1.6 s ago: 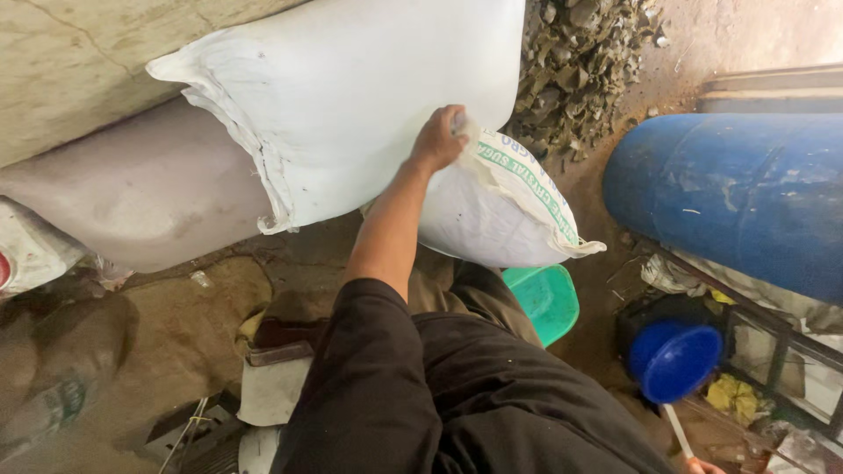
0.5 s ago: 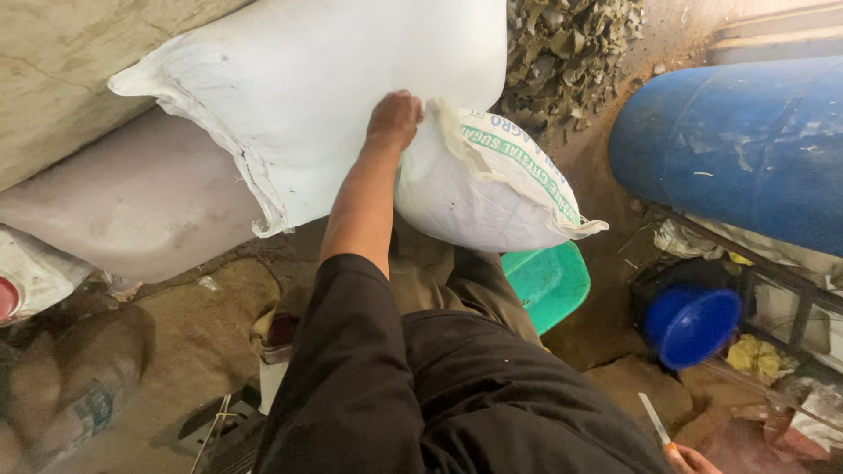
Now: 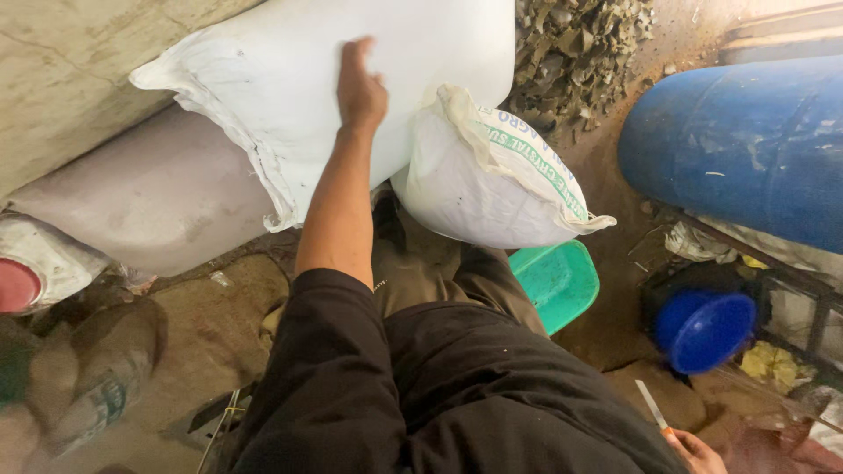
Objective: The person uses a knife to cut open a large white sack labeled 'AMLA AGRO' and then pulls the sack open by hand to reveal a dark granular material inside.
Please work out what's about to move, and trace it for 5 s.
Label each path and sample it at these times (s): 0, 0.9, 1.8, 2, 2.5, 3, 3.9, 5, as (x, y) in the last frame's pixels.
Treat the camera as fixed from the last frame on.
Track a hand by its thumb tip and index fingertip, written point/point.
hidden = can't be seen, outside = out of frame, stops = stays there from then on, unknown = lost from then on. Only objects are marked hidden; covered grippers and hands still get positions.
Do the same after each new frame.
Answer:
orange-handled knife: (659, 416) (629, 362) (604, 325) (607, 316) (599, 316) (598, 312) (598, 331) (582, 342)
left hand: (384, 80)/(377, 41) (441, 107)/(440, 82) (410, 187)/(422, 164) (403, 169)/(417, 149) (386, 178)/(417, 161) (446, 134)/(444, 108) (375, 156)/(371, 157) (548, 214)/(537, 197)
right hand: (662, 422)/(661, 420) (638, 377)/(634, 375) (614, 343)/(613, 341) (618, 335)/(619, 332) (611, 334)/(610, 332) (609, 328)/(608, 327) (609, 346)/(608, 345) (586, 352)/(578, 354)

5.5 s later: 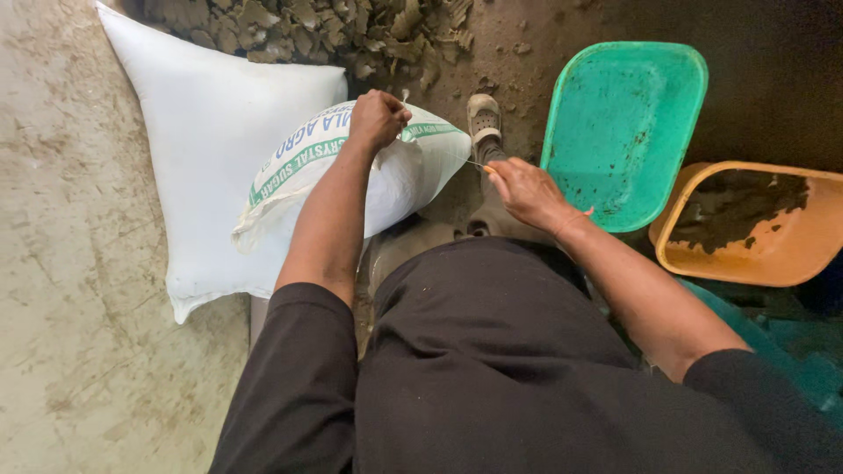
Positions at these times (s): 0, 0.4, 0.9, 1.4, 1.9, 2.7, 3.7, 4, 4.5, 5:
white AMLA AGRO sugar sack: (362, 169) (342, 167) (341, 162) (339, 163) (336, 164) (359, 167) (319, 175) stops
orange-handled knife: (483, 167) (426, 153) (421, 150) (417, 146) (414, 139) (602, 130) (415, 132) (432, 139) (431, 120) (452, 120)
short knotted white string: (404, 97) (429, 77) (421, 90) (408, 96) (399, 85) hidden hidden hidden hidden hidden
left hand: (409, 113)/(404, 116) (420, 101)/(420, 105) (422, 106)/(419, 104) (415, 104)/(409, 105) (406, 96)/(403, 102) (371, 104)/(351, 62) (403, 201)/(408, 181) (408, 196)/(413, 178) (417, 197)/(422, 192) (406, 160)/(408, 149)
right hand: (495, 177)/(492, 169) (435, 166)/(439, 160) (427, 160)/(424, 152) (431, 166)/(426, 150) (425, 153)/(425, 143) (597, 146)/(601, 139) (411, 169)/(420, 151) (418, 149)/(421, 148) (426, 157)/(432, 156) (429, 159)/(432, 154)

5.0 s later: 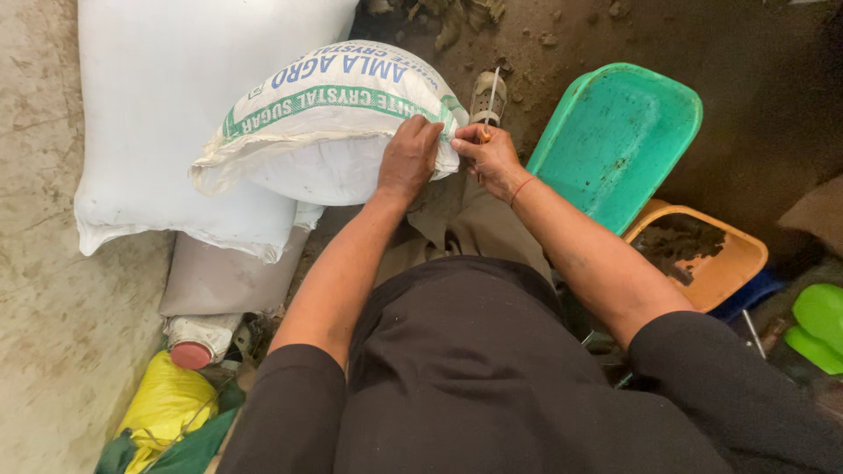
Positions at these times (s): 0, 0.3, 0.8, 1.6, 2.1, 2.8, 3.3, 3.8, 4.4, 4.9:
orange-handled knife: (490, 108) (488, 109) (490, 108) (480, 106) (473, 115) (470, 97) (468, 114) (488, 99) (471, 111) (804, 103)
long white stitching thread: hidden hidden hidden hidden hidden hidden hidden hidden (447, 122) (640, 72)
left hand: (436, 140)/(442, 129) (438, 140)/(437, 138) (412, 102)/(413, 89) (422, 107)/(417, 105) (434, 122)/(432, 116) (420, 119)/(416, 108) (427, 112)/(414, 115) (432, 113)/(417, 116) (439, 121)/(416, 124) (447, 130)/(424, 91)
right hand: (454, 143)/(457, 138) (453, 145)/(453, 139) (453, 145)/(452, 139) (443, 140)/(443, 139) (447, 126)/(448, 130) (438, 127)/(439, 128) (449, 120)/(453, 130) (457, 127)/(454, 133) (457, 116)/(464, 120) (797, 16)/(777, 30)

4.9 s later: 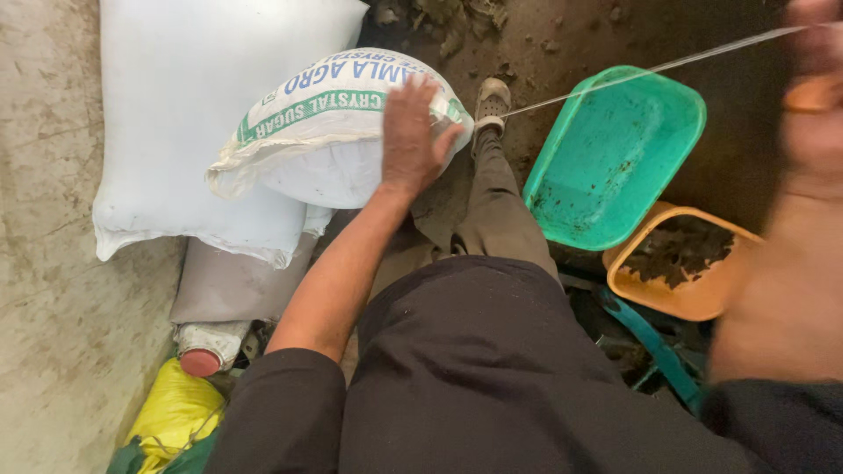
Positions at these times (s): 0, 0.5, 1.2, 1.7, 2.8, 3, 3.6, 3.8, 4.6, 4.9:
orange-handled knife: (810, 96) (615, 117) (473, 132) (476, 113) (491, 124) (489, 123) (476, 115) (482, 117) stops
left hand: (457, 133)/(433, 95) (447, 167)/(424, 139) (422, 119)/(418, 112) (424, 129)/(420, 118) (447, 153)/(445, 144) (450, 147)/(446, 141) (437, 133)/(434, 134) (437, 130)/(434, 129) (446, 144)/(442, 141) (429, 120)/(420, 121)

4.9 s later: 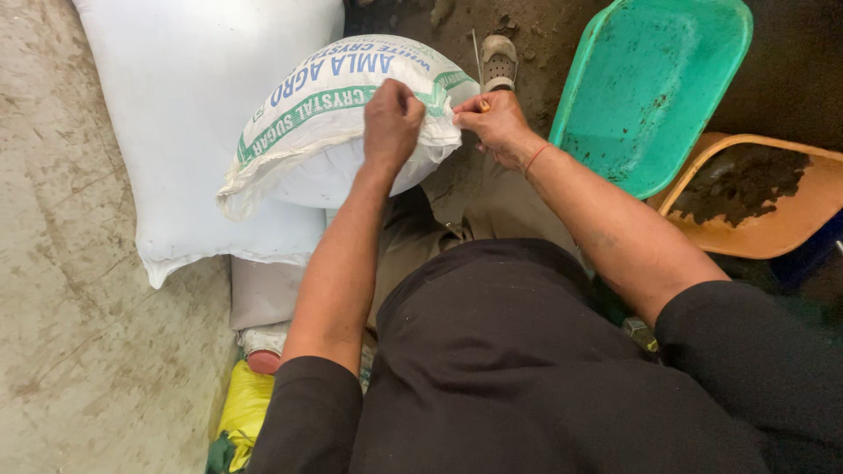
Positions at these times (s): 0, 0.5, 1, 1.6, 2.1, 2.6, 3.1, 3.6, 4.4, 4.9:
white AMLA AGRO sugar sack: (345, 124) (346, 123) (346, 123) (341, 122) (322, 138) (329, 134) (324, 133) (298, 158) (298, 144) (307, 159)
orange-handled knife: (479, 79) (472, 79) (462, 75) outside (270, 86) (366, 183) (330, 169) (295, 196) (253, 186) (157, 79)
left hand: (418, 97)/(409, 100) (438, 117)/(440, 112) (400, 100)/(397, 103) (196, 193)/(204, 192) (286, 164)/(291, 166) (239, 137)/(236, 139) (242, 144)/(248, 143) (210, 167)/(214, 161) (223, 212)/(242, 199) (248, 137)/(257, 134)
right hand: (453, 118)/(453, 117) (447, 121)/(448, 118) (445, 118)/(444, 117) (573, 37)/outside (288, 104)/(302, 107) (372, 196)/(395, 197) (338, 188)/(355, 190) (308, 214)/(322, 203) (276, 208)/(280, 197) (180, 109)/(191, 108)

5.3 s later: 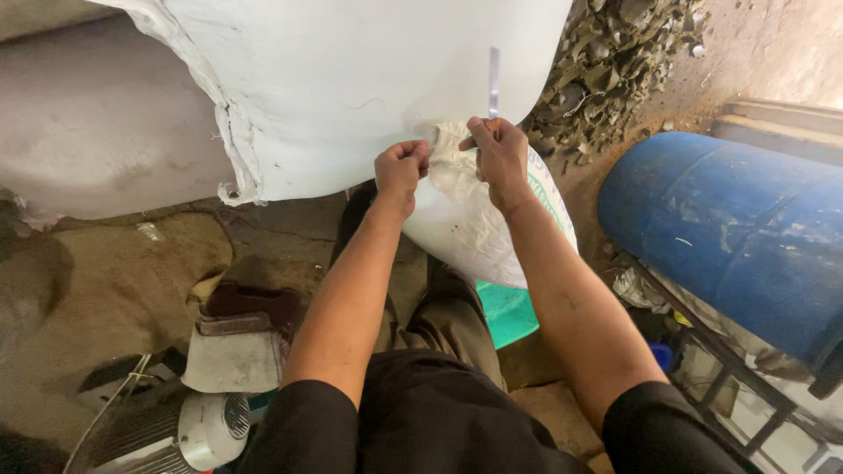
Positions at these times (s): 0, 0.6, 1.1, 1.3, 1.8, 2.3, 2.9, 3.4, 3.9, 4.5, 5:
orange-handled knife: (494, 97) (464, 159) (510, 96) (535, 92) (467, 135) (457, 111) (470, 171) (510, 128) (467, 124) (678, 172) hidden
short white thread piece: hidden hidden hidden hidden hidden hidden (420, 124) (118, 68) (224, 169) hidden hidden
long white stitching thread: hidden hidden hidden hidden hidden hidden hidden hidden hidden (576, 155) (681, 239)
left hand: (424, 144)/(426, 144) (455, 126)/(453, 124) (458, 124)/(472, 98) (455, 109)/(453, 109) (442, 103)/(444, 101) (446, 114)/(451, 123) (407, 85)/(415, 89) (83, 140)/(51, 132) (411, 148)/(391, 133) (424, 156)/(415, 144) (432, 148)/(427, 127)
right hand: (475, 121)/(475, 134) (451, 176)/(486, 148) (489, 119)/(494, 133) (506, 117)/(510, 116) (464, 158)/(470, 176) (455, 142)/(455, 155) (457, 187)/(450, 199) (492, 157)/(491, 153) (451, 152)/(464, 146) (637, 154)/(652, 162) (782, 314)/(785, 309)

